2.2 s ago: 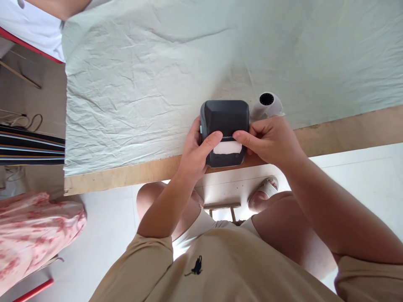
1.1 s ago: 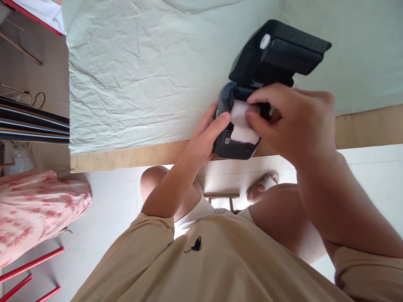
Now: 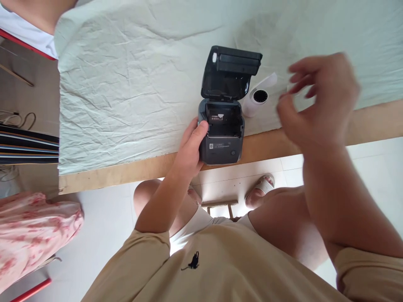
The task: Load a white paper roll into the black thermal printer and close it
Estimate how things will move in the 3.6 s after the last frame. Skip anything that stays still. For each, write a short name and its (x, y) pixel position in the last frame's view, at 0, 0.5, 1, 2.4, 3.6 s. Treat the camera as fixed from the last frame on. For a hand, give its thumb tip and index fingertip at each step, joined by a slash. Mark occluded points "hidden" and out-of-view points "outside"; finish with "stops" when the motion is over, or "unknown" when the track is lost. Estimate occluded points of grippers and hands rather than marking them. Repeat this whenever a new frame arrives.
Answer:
white paper roll with narrow core: (321, 70) (304, 79) stops
thin white paper roll with wide black core: (255, 102) (250, 108) (249, 110) (215, 130) (221, 146)
left hand: (203, 114)/(213, 121) (204, 116)/(214, 121) (203, 115)/(215, 121) (217, 129)/(209, 109) (200, 111)/(213, 114)
right hand: (275, 99)/(279, 71) (244, 120)/(241, 106) (245, 122)/(237, 103) (230, 139)/(226, 143) (229, 130)/(225, 101)

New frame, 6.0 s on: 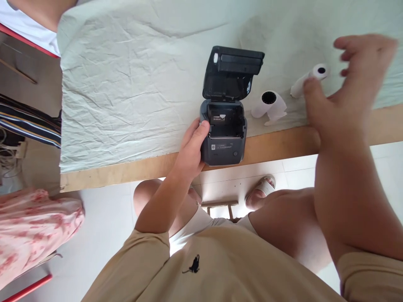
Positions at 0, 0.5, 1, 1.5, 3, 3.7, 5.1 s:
white paper roll with narrow core: (309, 81) (306, 87) (232, 118) (223, 133) (224, 150) (225, 151) (358, 64)
left hand: (205, 115)/(217, 123) (203, 113)/(217, 123) (216, 117)/(218, 125) (214, 123)/(220, 121) (225, 132)/(217, 117) (210, 116)/(219, 116) (210, 115)/(220, 122)
right hand: (299, 91)/(320, 48) (290, 100)/(298, 67) (239, 123)/(222, 112) (229, 138)/(228, 147) (228, 132)/(259, 139) (232, 129)/(259, 135) (348, 54)/(311, 49)

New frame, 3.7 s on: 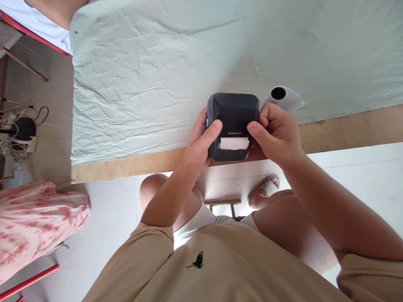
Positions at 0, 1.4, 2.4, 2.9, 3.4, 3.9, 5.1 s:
white paper roll with narrow core: (234, 143) (377, 53) (320, 75) stops
thin white paper roll with wide black core: (276, 98) (276, 98) (274, 97) (281, 88) (233, 118) (234, 119) (233, 141)
left hand: (220, 108)/(227, 110) (219, 108)/(228, 117) (219, 111)/(228, 115) (219, 110)/(227, 117) (222, 111)/(227, 120) (236, 128)/(217, 100) (209, 102)/(226, 105)
right hand: (240, 122)/(266, 130) (365, 45)/(325, 41) (264, 110)/(273, 79) (270, 103)/(289, 71) (242, 119)/(233, 125) (243, 130)/(240, 137) (235, 130)/(235, 93)

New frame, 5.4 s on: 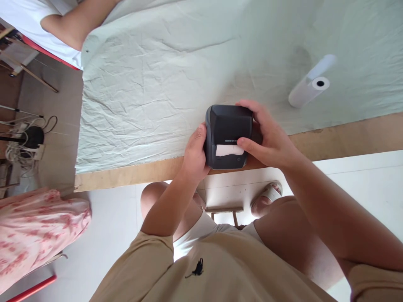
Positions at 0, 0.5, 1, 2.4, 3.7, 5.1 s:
white paper roll with narrow core: (309, 91) (309, 91) (309, 91) (309, 92) (290, 96) (230, 151)
thin white paper roll with wide black core: (229, 150) (232, 132) (235, 135) (264, 109) stops
left hand: (201, 112)/(221, 125) (212, 115)/(224, 125) (222, 123)/(230, 130) (212, 117)/(222, 122) (222, 122)/(224, 127) (228, 132)/(220, 121)
right hand: (235, 141)/(231, 105) (265, 114)/(254, 118) (239, 133)/(235, 131) (290, 104)/(303, 77) (268, 115)/(294, 72) (232, 137)/(266, 146)

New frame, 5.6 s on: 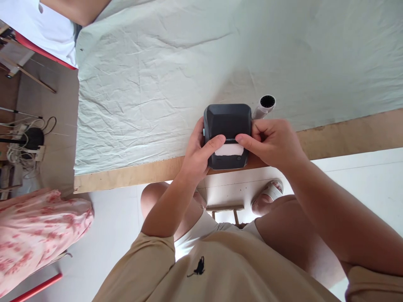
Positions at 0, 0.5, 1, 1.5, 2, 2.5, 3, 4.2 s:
white paper roll with narrow core: (229, 149) (230, 149) (229, 136) (235, 134) (321, 82) (303, 90) stops
thin white paper roll with wide black core: (264, 107) (264, 107) (264, 107) (264, 107) (264, 107) (264, 106) (273, 94) (229, 125)
left hand: (228, 129)/(220, 118) (204, 115)/(217, 114) (200, 111)/(219, 126) (218, 124)/(227, 127) (210, 117)/(221, 123) (210, 119)/(222, 123) (216, 120)/(221, 125) (221, 125)/(221, 125)
right hand: (230, 138)/(266, 145) (232, 135)/(263, 142) (249, 122)/(278, 128) (240, 140)/(228, 131) (298, 88)/(305, 82) (253, 116)/(255, 91) (265, 114)/(269, 71) (241, 125)/(226, 125)

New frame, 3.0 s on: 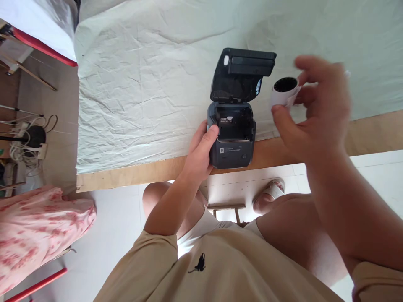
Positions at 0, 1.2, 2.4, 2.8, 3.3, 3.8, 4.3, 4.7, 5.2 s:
thin white paper roll with wide black core: (284, 93) (237, 125) (236, 150) (233, 150) (232, 148) (234, 130) (236, 129) (239, 130) (279, 99)
left hand: (222, 120)/(225, 125) (227, 125)/(225, 124) (234, 149)/(218, 111) (230, 129)/(223, 118) (201, 111)/(223, 121) (212, 114)/(227, 123) (219, 119)/(230, 123) (219, 119)/(229, 124) (209, 114)/(223, 119)
right hand: (272, 114)/(279, 68) (246, 125)/(232, 124) (238, 135)/(234, 106) (234, 136)/(231, 105) (240, 139)/(237, 104) (270, 106)/(266, 107) (246, 129)/(243, 137) (248, 138)/(235, 121) (254, 111)/(270, 110)

